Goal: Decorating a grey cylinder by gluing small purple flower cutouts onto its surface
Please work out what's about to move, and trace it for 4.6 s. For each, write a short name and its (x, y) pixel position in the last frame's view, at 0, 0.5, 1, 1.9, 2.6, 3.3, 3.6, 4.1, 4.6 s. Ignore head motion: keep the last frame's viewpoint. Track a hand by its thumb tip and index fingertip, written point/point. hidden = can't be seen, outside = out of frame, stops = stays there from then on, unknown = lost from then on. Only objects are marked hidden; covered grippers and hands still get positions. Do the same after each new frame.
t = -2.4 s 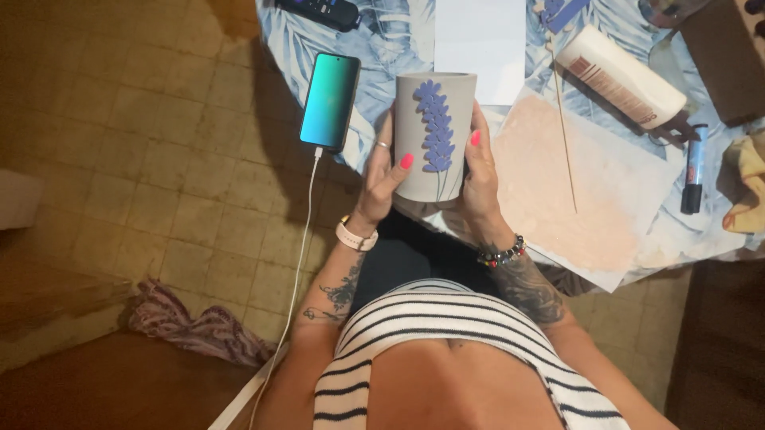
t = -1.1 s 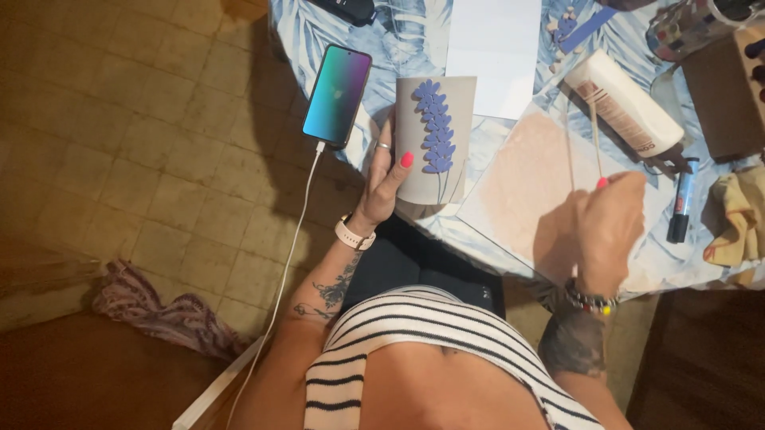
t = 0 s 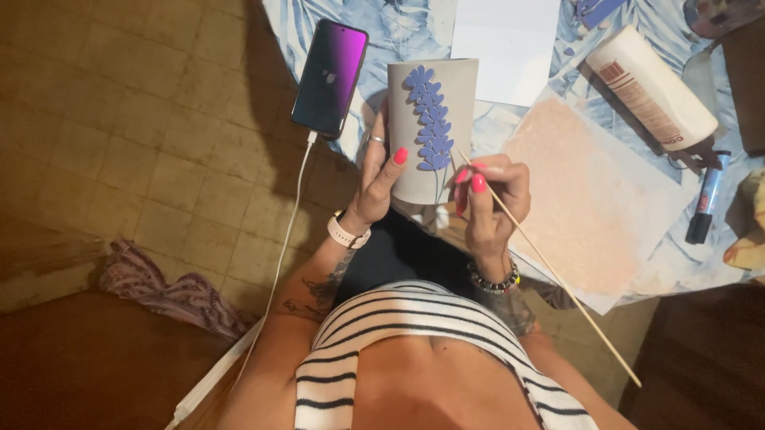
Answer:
long wooden skewer: (540, 257) (586, 248) (574, 237) (443, 295) (532, 194) (595, 252) (588, 259) (563, 275) (556, 275)
right hand: (479, 178)/(480, 172) (484, 183)/(478, 178) (525, 189)/(516, 173) (457, 229)/(463, 218) (592, 203)/(559, 169) (488, 187)/(475, 178) (479, 188)/(466, 181) (458, 193)/(454, 182) (459, 193)/(456, 180)

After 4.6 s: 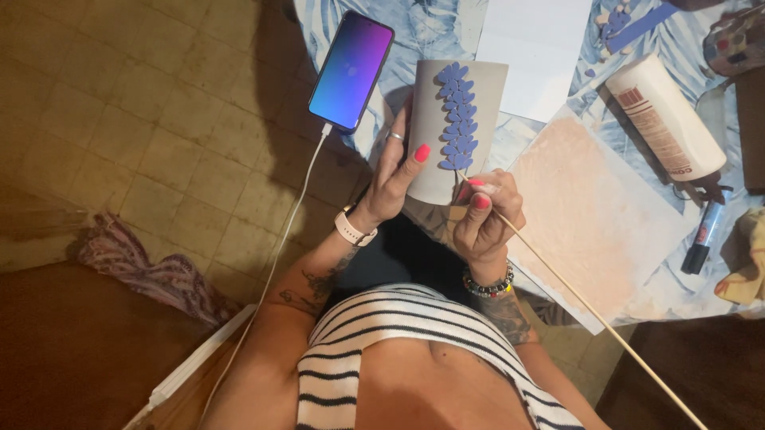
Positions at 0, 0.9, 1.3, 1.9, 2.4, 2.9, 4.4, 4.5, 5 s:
long wooden skewer: (574, 293) (596, 286) (593, 284) (593, 286) (595, 286) (584, 288) (592, 283) (593, 282) (600, 285)
right hand: (481, 201)/(477, 187) (510, 190)/(499, 180) (506, 189)/(495, 179) (504, 190)/(492, 183) (506, 189)/(496, 179) (500, 190)/(489, 180) (511, 173)/(500, 163) stops

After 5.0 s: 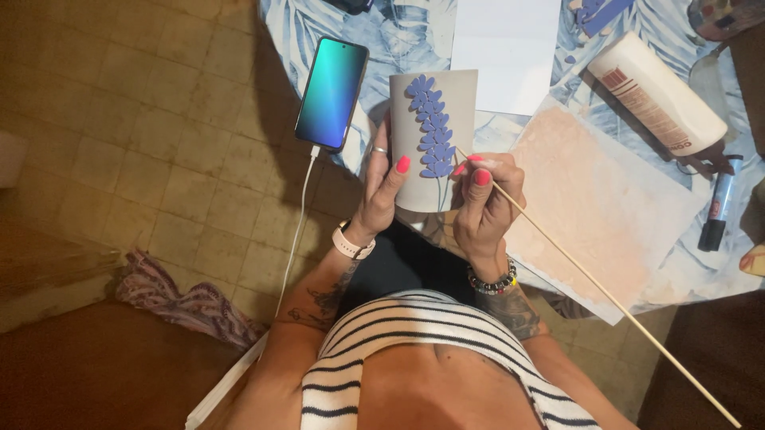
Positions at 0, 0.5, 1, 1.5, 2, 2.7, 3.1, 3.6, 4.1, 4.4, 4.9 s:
long wooden skewer: (586, 275) (581, 272) (598, 215) (596, 222) (595, 226) (601, 225) (601, 226) (602, 225) (597, 230) (595, 235) (594, 237)

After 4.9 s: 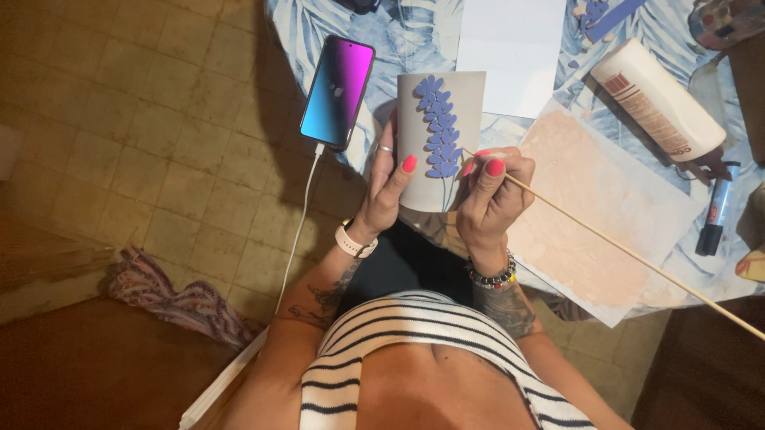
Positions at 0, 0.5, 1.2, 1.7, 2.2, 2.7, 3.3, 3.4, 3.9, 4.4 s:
long wooden skewer: (600, 235) (602, 233) (607, 231) (605, 230) (609, 232) (598, 252) (587, 259) (584, 267) (610, 240) (615, 248)
right hand: (493, 162)/(478, 160) (500, 163)/(483, 159) (508, 167)/(490, 165) (502, 163)/(484, 164) (502, 176)/(484, 176) (485, 180)/(474, 176) (472, 185)/(466, 180) (469, 185)/(462, 181) (495, 179)/(481, 175) (491, 169)/(479, 163)

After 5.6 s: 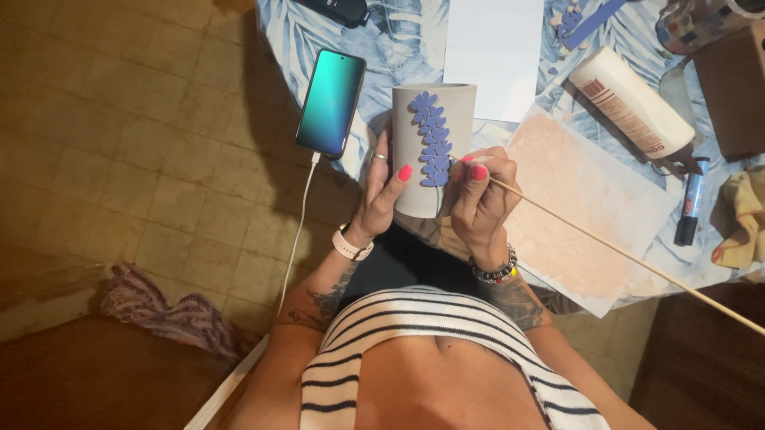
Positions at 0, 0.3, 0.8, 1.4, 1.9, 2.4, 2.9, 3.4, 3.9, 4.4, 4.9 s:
grey cylinder with purple flowers: (432, 149) (432, 149) (431, 149) (433, 153) (439, 165) (440, 168) (441, 161) (443, 164) (446, 160) stops
long wooden skewer: (595, 238) (594, 236) (594, 237) (617, 228) (648, 259) (645, 266) (633, 209) (609, 230) (652, 250) (640, 237) (637, 236)
left hand: (411, 169)/(390, 117) (408, 168)/(388, 117) (411, 171)/(389, 121) (417, 175)/(393, 118) (419, 187)/(396, 122) (424, 192)/(398, 127) (425, 192)/(403, 123) (429, 191)/(405, 124) (428, 186)/(399, 118) stops
right hand: (479, 168)/(468, 165) (479, 168)/(470, 165) (481, 169)/(469, 165) (518, 180)/(498, 172) (541, 231)/(518, 234) (536, 234)/(510, 229) (525, 224)/(496, 231) (538, 213)/(507, 211) (551, 191)/(527, 184) (557, 191)/(532, 186) (533, 175)/(525, 166)

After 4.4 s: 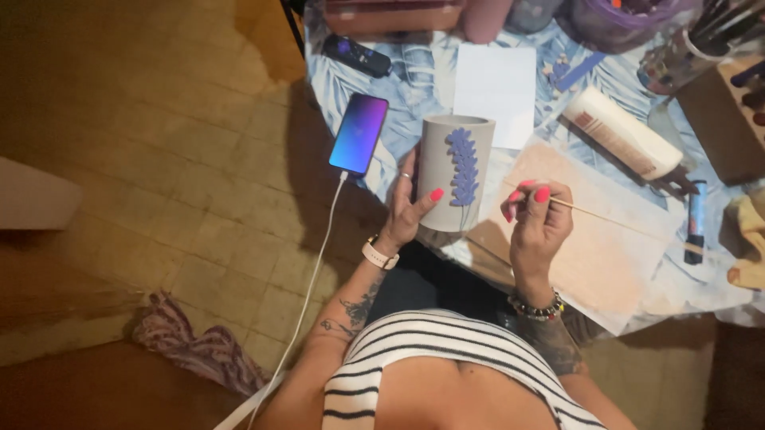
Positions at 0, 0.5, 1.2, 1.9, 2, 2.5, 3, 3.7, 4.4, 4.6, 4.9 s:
long wooden skewer: (622, 225) (615, 220) (612, 238) (597, 247) (583, 268) (552, 266) (526, 253) (523, 251) (571, 225) (584, 218) (604, 232)
left hand: (440, 193)/(417, 141) (439, 193)/(416, 141) (434, 182)/(414, 134) (433, 181)/(416, 137) (435, 182)/(416, 138) (428, 179)/(418, 136) stops
right hand: (545, 188)/(526, 188) (522, 173)/(517, 168) (510, 191)/(503, 188) (485, 189)/(481, 188) (491, 195)/(479, 185) (507, 208)/(547, 202) (496, 220)/(506, 203) (488, 228)/(501, 209) (634, 172)/(578, 164) (564, 190)/(528, 185) (512, 186)/(497, 182)

